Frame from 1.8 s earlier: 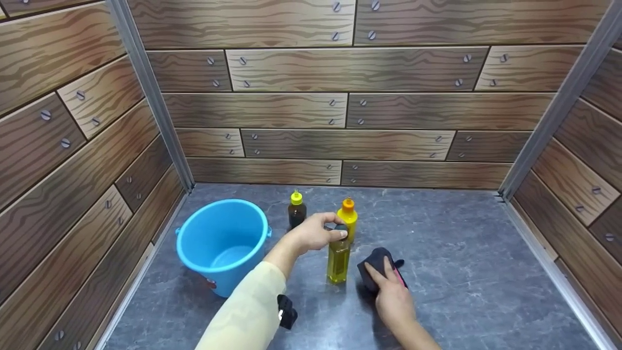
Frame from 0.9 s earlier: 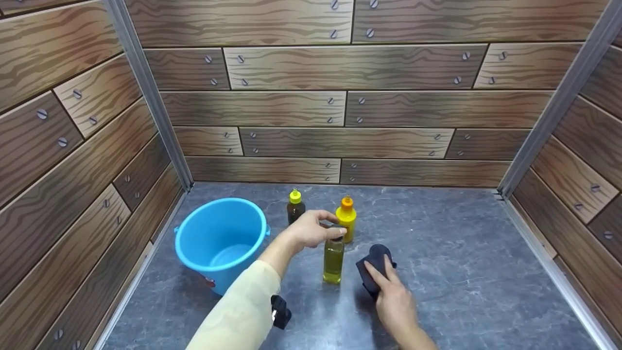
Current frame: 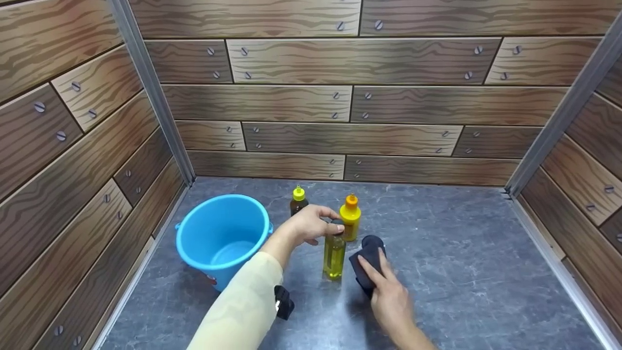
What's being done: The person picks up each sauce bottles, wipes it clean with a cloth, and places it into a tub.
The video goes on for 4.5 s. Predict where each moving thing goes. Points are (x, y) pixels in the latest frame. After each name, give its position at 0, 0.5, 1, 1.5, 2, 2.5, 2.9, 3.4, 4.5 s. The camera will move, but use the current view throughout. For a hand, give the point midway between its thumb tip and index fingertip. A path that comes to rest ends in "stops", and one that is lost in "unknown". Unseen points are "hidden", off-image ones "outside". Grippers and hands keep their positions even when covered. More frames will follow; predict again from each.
black and pink cloth mitt: (368, 263) (357, 255) (349, 250) (342, 248) (339, 247) (338, 247) (340, 248) (340, 252) (344, 264)
right hand: (375, 272) (366, 265) (356, 260) (350, 257) (344, 255) (343, 259) (343, 261) (342, 265) (342, 276)

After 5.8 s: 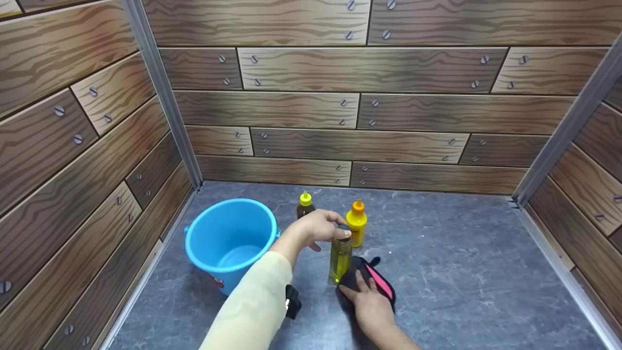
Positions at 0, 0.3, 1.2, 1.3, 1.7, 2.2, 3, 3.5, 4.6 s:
black and pink cloth mitt: (366, 281) (371, 281) (363, 258) (359, 257) (352, 253) (347, 250) (346, 250) (346, 253) (350, 267)
right hand: (355, 294) (364, 291) (370, 270) (368, 268) (360, 263) (354, 260) (350, 261) (349, 269) (349, 280)

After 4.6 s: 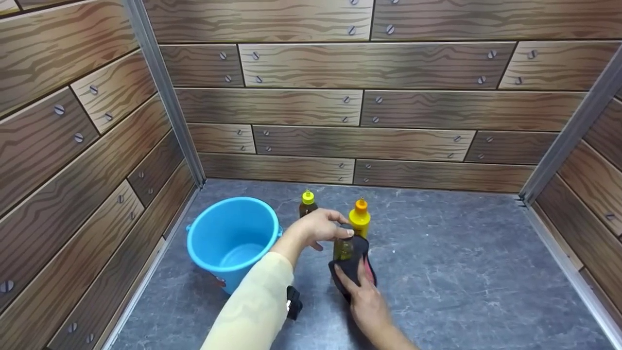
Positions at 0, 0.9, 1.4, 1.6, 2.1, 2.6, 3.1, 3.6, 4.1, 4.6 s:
black and pink cloth mitt: (353, 266) (360, 278) (362, 279) (362, 279) (368, 281) (384, 277) (388, 272) (386, 271) (384, 271) (379, 268)
right hand: (352, 279) (351, 291) (352, 293) (352, 293) (358, 294) (382, 287) (393, 282) (392, 280) (390, 281) (384, 279)

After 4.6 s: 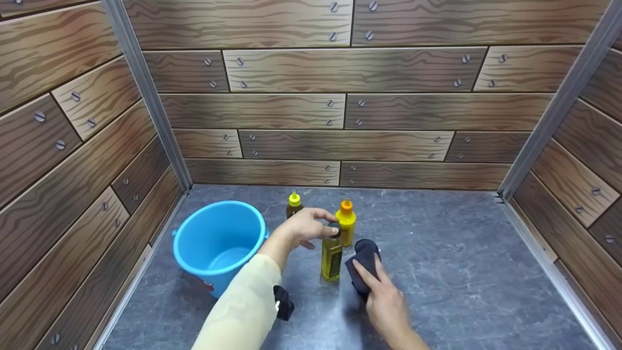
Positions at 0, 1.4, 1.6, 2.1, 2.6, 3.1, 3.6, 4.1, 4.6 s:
black and pink cloth mitt: (364, 266) (341, 248) (339, 247) (337, 245) (338, 245) stops
right hand: (370, 276) (347, 257) (345, 255) (342, 254) (340, 257) (340, 261) stops

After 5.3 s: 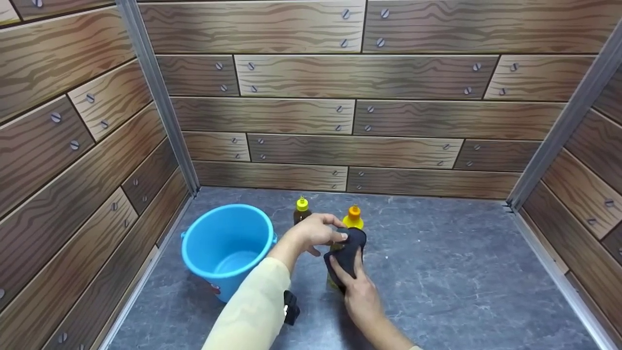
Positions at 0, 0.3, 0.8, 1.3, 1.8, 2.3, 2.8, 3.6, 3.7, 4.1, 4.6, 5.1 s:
black and pink cloth mitt: (346, 259) (346, 260) (346, 265) (351, 275) (356, 281) (358, 283) (367, 287) (364, 264) (363, 262) (353, 257) (347, 254) (347, 252)
right hand: (346, 271) (346, 273) (346, 278) (346, 289) (346, 293) (346, 295) (353, 295) (370, 276) (368, 273) (359, 268) (352, 263) (348, 265)

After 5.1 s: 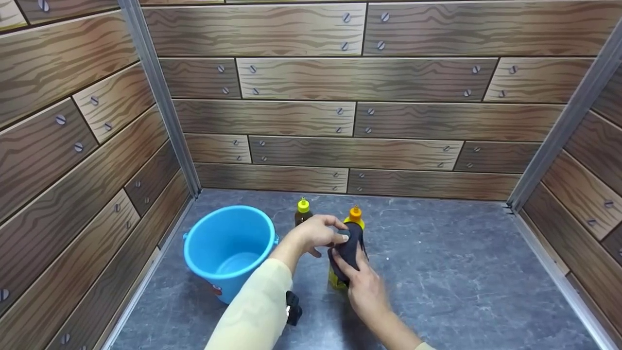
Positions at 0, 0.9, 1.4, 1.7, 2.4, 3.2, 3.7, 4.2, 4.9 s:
black and pink cloth mitt: (348, 253) (348, 258) (348, 260) (349, 265) (354, 276) (364, 286) (393, 287) stops
right hand: (349, 266) (347, 274) (348, 276) (348, 281) (346, 290) (354, 298) (385, 298) (389, 297) (391, 298)

